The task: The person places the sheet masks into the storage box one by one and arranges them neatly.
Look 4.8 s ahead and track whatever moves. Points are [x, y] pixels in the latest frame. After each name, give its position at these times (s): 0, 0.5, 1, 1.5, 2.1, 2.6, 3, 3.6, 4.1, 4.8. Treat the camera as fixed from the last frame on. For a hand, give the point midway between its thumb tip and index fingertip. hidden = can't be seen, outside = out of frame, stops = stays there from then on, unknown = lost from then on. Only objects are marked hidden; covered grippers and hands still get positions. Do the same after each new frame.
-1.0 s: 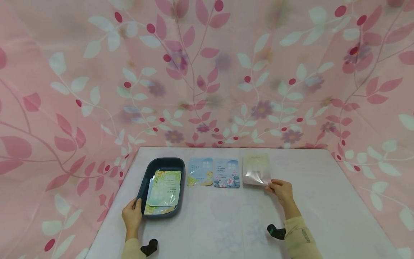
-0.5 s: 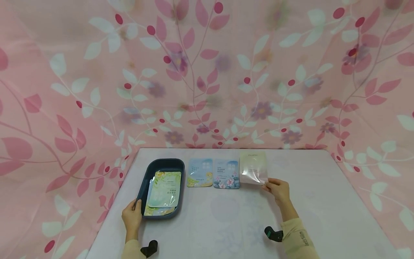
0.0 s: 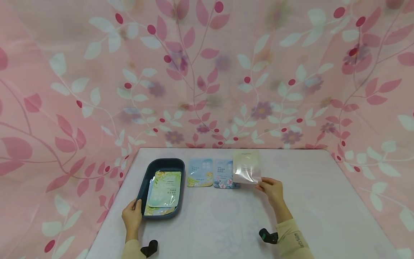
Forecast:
cream and pink sheet mask packet: [246, 168] [235, 169] [223, 171] [210, 173] [196, 177] [190, 179] [184, 182] [175, 186] [170, 188] [162, 193]
right hand: [259, 182] [247, 183] [235, 184] [222, 185] [210, 187] [204, 189] [198, 192] [185, 193] [179, 195] [171, 201]

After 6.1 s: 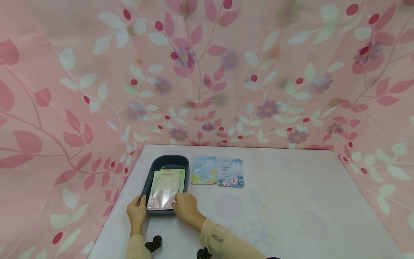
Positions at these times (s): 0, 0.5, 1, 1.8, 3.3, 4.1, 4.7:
blue sheet mask packet with pink flowers: [230, 173] [230, 173] [230, 173] [230, 173] [231, 173] [232, 169] [230, 162]
right hand: [172, 205] [175, 197] [211, 182] [244, 180] [242, 183] [244, 180] [242, 173]

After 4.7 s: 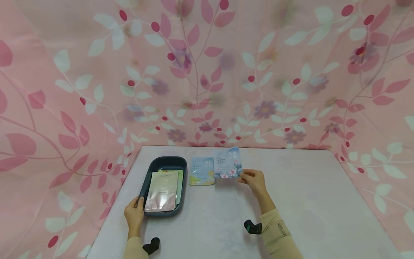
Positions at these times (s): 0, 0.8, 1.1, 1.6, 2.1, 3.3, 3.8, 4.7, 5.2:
blue sheet mask packet with pink flowers: [228, 163] [209, 168] [203, 169] [192, 172] [182, 176] [167, 188] [163, 192] stops
right hand: [240, 174] [222, 177] [215, 178] [205, 180] [195, 183] [177, 195] [173, 199] [177, 193] [198, 182]

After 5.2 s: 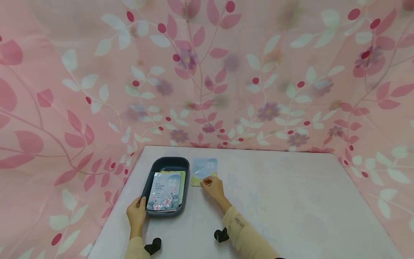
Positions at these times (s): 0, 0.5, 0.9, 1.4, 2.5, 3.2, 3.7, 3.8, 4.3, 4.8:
blue sheet mask packet with yellow flowers: [204, 171] [204, 171] [204, 171] [205, 172] [206, 175] [210, 172] [208, 170] [207, 169] [201, 171] [192, 178]
right hand: [200, 183] [213, 179] [213, 181] [213, 182] [217, 184] [220, 182] [219, 180] [218, 180] [213, 182] [203, 186]

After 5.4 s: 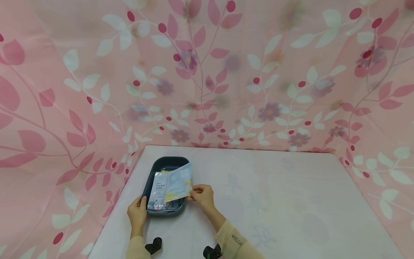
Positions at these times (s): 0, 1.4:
blue sheet mask packet with yellow flowers: [179, 183] [165, 189]
right hand: [189, 192] [175, 198]

